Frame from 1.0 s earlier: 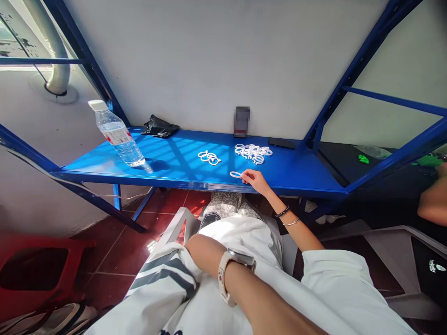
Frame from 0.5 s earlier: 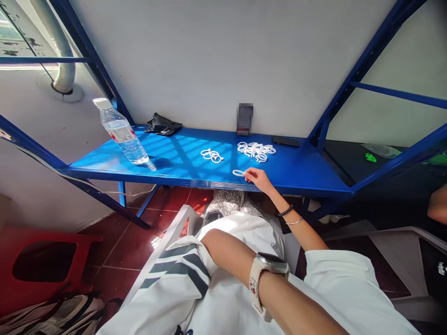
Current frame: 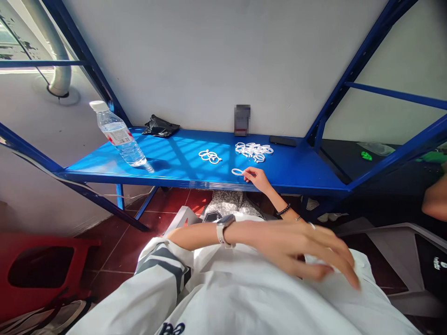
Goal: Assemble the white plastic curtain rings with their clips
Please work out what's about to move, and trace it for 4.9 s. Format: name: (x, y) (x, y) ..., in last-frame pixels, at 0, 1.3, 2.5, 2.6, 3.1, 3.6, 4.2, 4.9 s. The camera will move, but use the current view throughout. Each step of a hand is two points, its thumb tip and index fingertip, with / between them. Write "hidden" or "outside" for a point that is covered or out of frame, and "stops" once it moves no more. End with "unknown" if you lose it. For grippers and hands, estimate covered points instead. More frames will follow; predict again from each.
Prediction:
white plastic curtain ring: (237, 172) (235, 175) (235, 177) (235, 177) (235, 177) (235, 177) (235, 177) (213, 157)
left hand: (311, 243)/(323, 248) (241, 180)/(239, 171) (242, 186)/(234, 176) (243, 186)/(234, 176) (243, 186)/(234, 176) (242, 186)/(234, 176) (242, 186)/(233, 176) (216, 159)/(211, 149)
right hand: (241, 173)/(242, 177) (241, 174)/(241, 178) (240, 175)/(242, 178) (240, 175)/(242, 178) (240, 175)/(242, 179) (240, 175)/(242, 179) (240, 175)/(242, 179) (259, 164)/(256, 158)

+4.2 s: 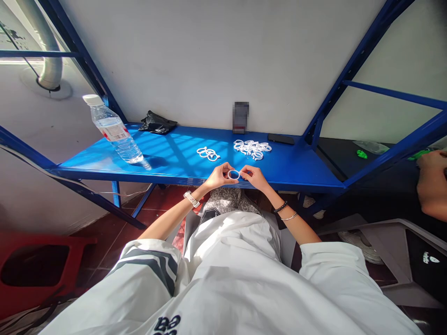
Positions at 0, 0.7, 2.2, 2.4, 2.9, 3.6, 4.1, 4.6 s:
white plastic curtain ring: (233, 174) (211, 154) (208, 162) stops
white plastic curtain ring: hidden (258, 157) (257, 165) (258, 166) (257, 167) (251, 162) stops
left hand: (240, 183)/(232, 173) (215, 156)/(209, 146) (261, 157)/(253, 162) (260, 164)/(252, 165) (254, 164)/(250, 165) (255, 161)/(249, 166) stops
right hand: (238, 172)/(241, 176) (258, 161)/(254, 155) (259, 160)/(256, 162) (258, 161)/(255, 163) (255, 163)/(250, 163) (255, 161)/(253, 163) (254, 162)/(253, 164) (255, 162)/(252, 167)

